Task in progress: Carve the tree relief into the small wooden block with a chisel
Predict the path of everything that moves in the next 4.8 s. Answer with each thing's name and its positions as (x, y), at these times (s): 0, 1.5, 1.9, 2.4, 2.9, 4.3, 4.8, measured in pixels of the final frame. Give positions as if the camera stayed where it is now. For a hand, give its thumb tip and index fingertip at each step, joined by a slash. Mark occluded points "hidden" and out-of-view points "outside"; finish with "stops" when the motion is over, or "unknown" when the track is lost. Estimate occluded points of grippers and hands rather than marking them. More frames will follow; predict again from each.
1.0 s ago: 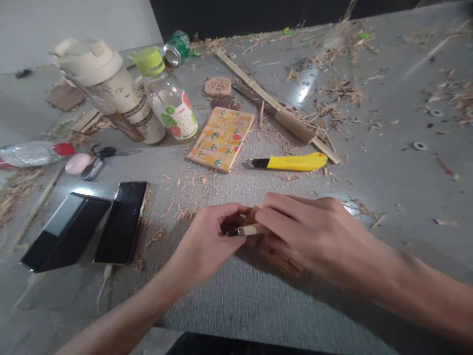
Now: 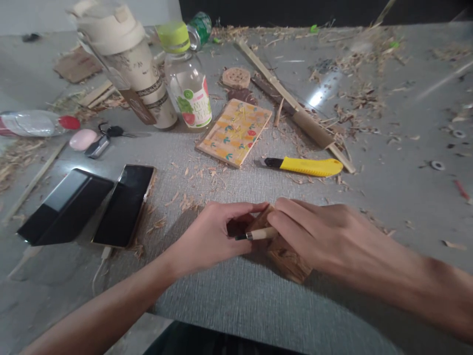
wooden-handled chisel: (262, 234) (294, 211) (295, 215) (294, 218) (292, 223) (294, 225) (291, 218)
left hand: (262, 245)/(273, 211) (263, 227)/(256, 227) (264, 220)/(265, 226) (256, 216)/(261, 223) (243, 218)/(249, 234) (248, 219)/(250, 229) (250, 216)/(250, 226)
right hand: (290, 227)/(285, 240) (282, 219)/(283, 219) (279, 219)/(276, 221) (278, 218)/(266, 216) (275, 226)/(272, 229) (273, 228)/(273, 233) (269, 228)/(269, 227)

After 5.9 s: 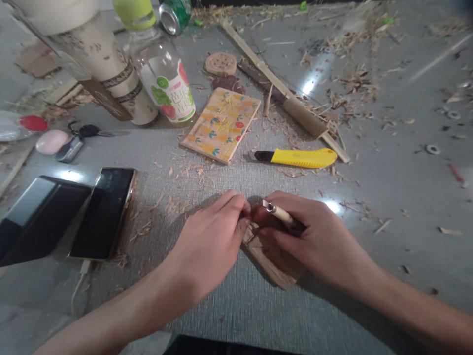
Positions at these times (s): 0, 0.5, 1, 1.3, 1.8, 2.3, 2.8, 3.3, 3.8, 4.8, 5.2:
small carved wooden block: (272, 251) (273, 252) (275, 253) (274, 253) (274, 254) (275, 255) (278, 257) (280, 258) stops
left hand: (240, 214)/(241, 227) (241, 215)/(242, 228) (245, 219)/(250, 230) (239, 225)/(247, 229) (241, 227)/(249, 234) (243, 225)/(242, 231) (249, 223)/(252, 228) (246, 226)/(254, 228) (248, 222)/(256, 233) (254, 220)/(264, 232) (253, 220)/(258, 232)
right hand: (262, 225)/(268, 233) (260, 220)/(259, 229) (263, 220)/(263, 227) (263, 222)/(261, 227) (271, 226)/(264, 230) (268, 222)/(266, 231) (273, 227)/(278, 234) (271, 227)/(274, 233) (269, 227)/(273, 230) (269, 229)/(273, 232) (271, 224)/(265, 226)

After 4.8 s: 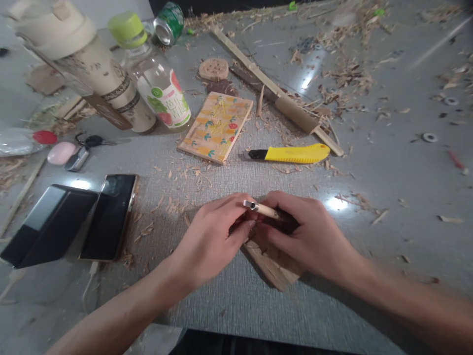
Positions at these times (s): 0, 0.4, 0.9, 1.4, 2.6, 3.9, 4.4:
small carved wooden block: (272, 253) (273, 254) (272, 257) (268, 258) (268, 262) (262, 263) (261, 263)
wooden-handled chisel: (266, 210) (268, 206) (270, 207) (266, 200) (281, 208) (278, 213) (275, 212)
left hand: (248, 216)/(258, 227) (247, 216)/(252, 227) (248, 217)/(249, 231) (246, 222)/(242, 237) (258, 228)/(251, 253) (251, 223)/(252, 246) (249, 219)/(250, 244)
right hand: (263, 224)/(267, 227) (264, 219)/(259, 222) (264, 223)/(255, 219) (257, 223)/(267, 222) (261, 229)/(274, 237) (269, 238)/(278, 239) (273, 236)/(280, 236)

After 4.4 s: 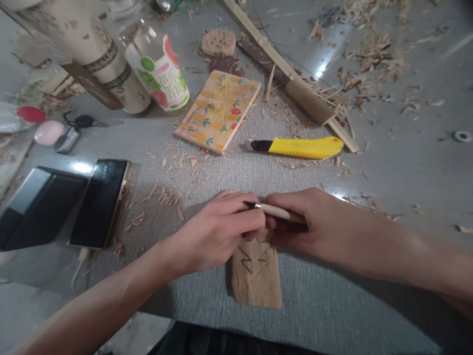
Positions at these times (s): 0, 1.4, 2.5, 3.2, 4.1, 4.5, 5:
small carved wooden block: (255, 265) (255, 263) (258, 266) (259, 270) (264, 269) (265, 266) (269, 268)
left hand: (246, 217)/(244, 245) (226, 245)/(233, 242) (232, 244)/(235, 252) (248, 236)/(249, 244) (243, 243)/(248, 255) (241, 245)/(251, 254) (244, 247)/(249, 258)
right hand: (270, 236)/(278, 237) (263, 234)/(283, 233) (264, 235)/(283, 232) (263, 238)/(283, 234) (268, 240)/(266, 244) (266, 235)/(265, 240) (271, 227)/(277, 239)

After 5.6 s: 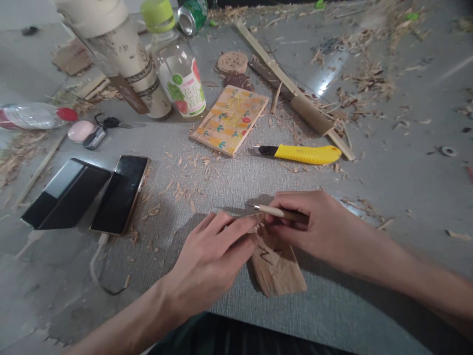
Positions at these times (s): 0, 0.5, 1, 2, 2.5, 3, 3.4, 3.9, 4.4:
left hand: (251, 237)/(255, 243) (250, 236)/(256, 244) (249, 236)/(256, 241) (251, 241)/(260, 242) (252, 244)/(257, 244) (254, 246)/(260, 238) (257, 249)/(261, 237) (262, 258)/(259, 239) (279, 274)/(257, 243)
right hand: (273, 224)/(274, 230) (276, 222)/(277, 233) (270, 218)/(277, 231) (275, 217)/(277, 229) (273, 217)/(286, 226) (276, 218)/(279, 225) (278, 219)/(284, 225) (276, 218)/(270, 228) (274, 222)/(270, 229)

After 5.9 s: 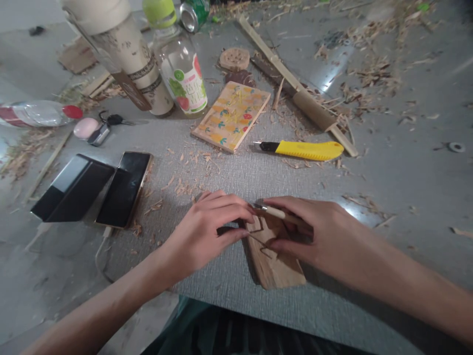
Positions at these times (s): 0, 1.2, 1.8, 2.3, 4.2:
small carved wooden block: (272, 250) (259, 251) (255, 172) (257, 175) (250, 185)
wooden-handled chisel: (273, 211) (277, 216) (441, 46) hidden hidden
left hand: (248, 224)/(252, 227) (253, 237)/(237, 200) (271, 182)/(281, 152) (273, 176)/(284, 161) (264, 166)/(271, 154)
right hand: (270, 239)/(259, 209) (255, 238)/(264, 222) (388, 134)/(419, 121) unknown

